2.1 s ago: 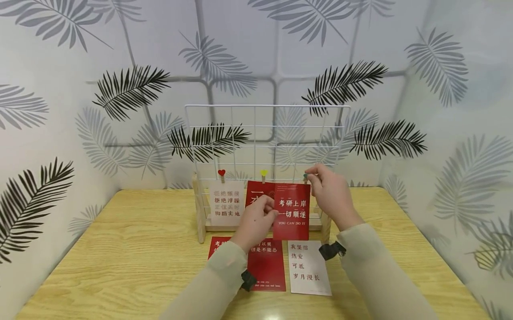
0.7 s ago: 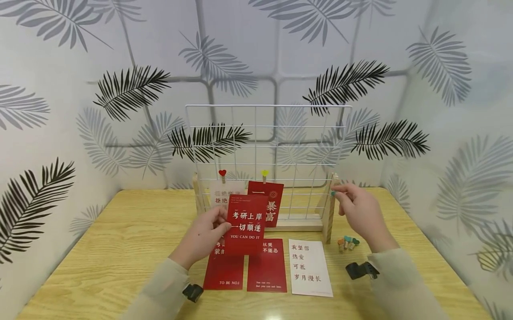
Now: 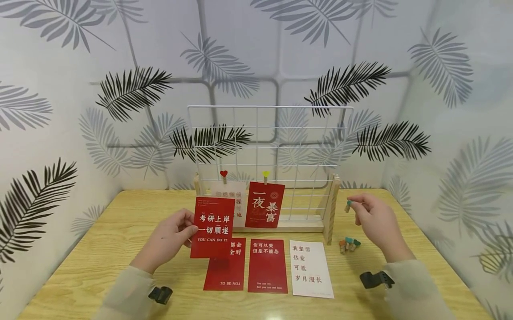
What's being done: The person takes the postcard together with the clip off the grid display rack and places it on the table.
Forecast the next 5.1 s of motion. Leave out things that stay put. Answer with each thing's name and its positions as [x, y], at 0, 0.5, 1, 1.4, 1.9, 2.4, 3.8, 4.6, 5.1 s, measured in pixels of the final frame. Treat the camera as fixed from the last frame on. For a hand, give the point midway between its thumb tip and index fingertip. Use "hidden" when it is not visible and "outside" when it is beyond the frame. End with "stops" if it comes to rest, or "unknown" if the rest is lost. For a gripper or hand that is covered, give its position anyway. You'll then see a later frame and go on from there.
red "YOU CAN DO IT" postcard: [212, 228] [200, 233] [191, 239] [180, 239] [178, 244] [174, 250] [177, 252] stops
teal-topped wooden clip: [348, 205] [350, 210] [353, 215] [355, 222] [358, 235] [364, 238] [363, 246] [364, 247] hidden
left hand: [205, 221] [193, 224] [186, 230] [176, 232] [174, 239] [170, 244] [169, 243] [183, 228] [202, 223]
right hand: [343, 196] [345, 202] [347, 207] [348, 214] [351, 225] [358, 231] [355, 235] [342, 218] [319, 214]

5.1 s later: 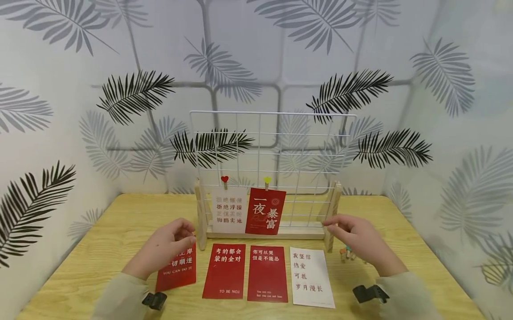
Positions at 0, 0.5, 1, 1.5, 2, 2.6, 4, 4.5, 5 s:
red postcard with four large characters (一夜暴富): [265, 212] [265, 212] [265, 212] [265, 212] [265, 212] [265, 212] [266, 212] [265, 224] [266, 227]
left hand: [202, 228] [213, 226] [223, 222] [229, 218] [235, 216] [241, 214] [254, 205] stops
right hand: [320, 220] [300, 205] [291, 201] [283, 194] [279, 191] [274, 185] [266, 178] stops

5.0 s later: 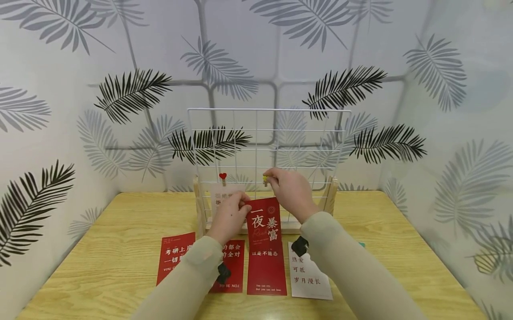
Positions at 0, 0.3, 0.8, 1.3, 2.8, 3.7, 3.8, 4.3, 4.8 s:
red postcard with four large characters (一夜暴富): [264, 222] [262, 221] [259, 221] [251, 222] [208, 229] [174, 220] [175, 219] [179, 212] [185, 207]
yellow-topped wooden clip: [266, 180] [267, 180] [269, 179] [276, 182] [312, 200] [354, 217] [356, 220] [370, 230] [372, 241]
left hand: [252, 200] [251, 198] [249, 198] [242, 199] [201, 202] [168, 196] [168, 195] [173, 187] [183, 183]
right hand: [266, 176] [267, 176] [269, 174] [276, 177] [309, 194] [347, 210] [349, 212] [362, 222] [365, 235]

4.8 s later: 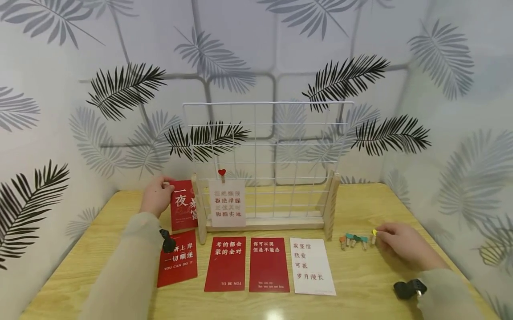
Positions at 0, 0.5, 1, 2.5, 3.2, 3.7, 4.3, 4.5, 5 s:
left hand: [181, 181] [182, 180] [181, 179] [186, 198] [202, 207] [213, 209] [220, 205] stops
right hand: [367, 229] [369, 232] [366, 234] [341, 219] [300, 211] [271, 200] [245, 190] [237, 185] [226, 173]

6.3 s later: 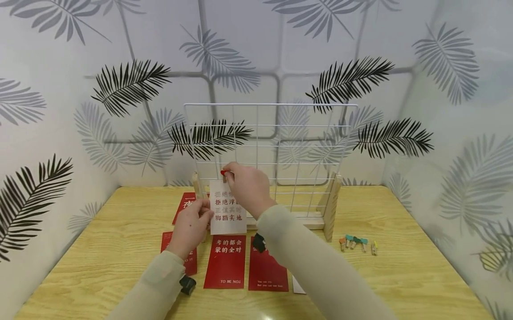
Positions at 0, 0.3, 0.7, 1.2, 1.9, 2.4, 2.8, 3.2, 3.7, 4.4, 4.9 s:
white postcard with red and gray characters: [228, 207] [228, 207] [224, 208] [221, 209] [216, 210] [213, 210] [205, 213] [196, 214] [172, 221] [142, 235] [136, 242]
red heart wooden clip: [224, 175] [224, 175] [226, 173] [226, 172] [237, 174] [255, 182] [277, 185] [301, 192] [334, 199] [367, 214] [386, 233]
left hand: [219, 204] [218, 204] [216, 204] [212, 206] [207, 208] [203, 209] [196, 211] [187, 212] [166, 220] [137, 231] [131, 237]
right hand: [228, 171] [229, 171] [231, 169] [232, 167] [242, 169] [259, 177] [278, 181] [301, 187] [330, 194] [360, 205] [376, 225]

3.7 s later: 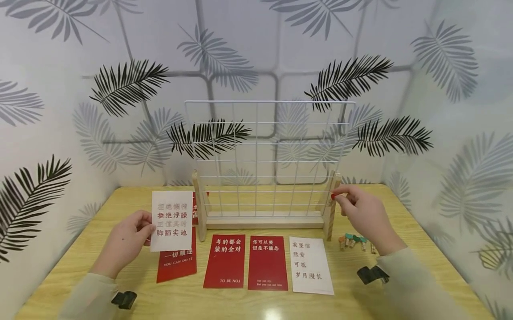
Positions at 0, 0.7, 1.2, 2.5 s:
white postcard with red and gray characters: [172, 220] [141, 234] [135, 241] hidden
red heart wooden clip: [333, 198] [366, 212] [385, 232] hidden
left hand: [165, 220] [137, 231] [131, 236] unknown
right hand: [329, 193] [359, 204] [375, 224] unknown

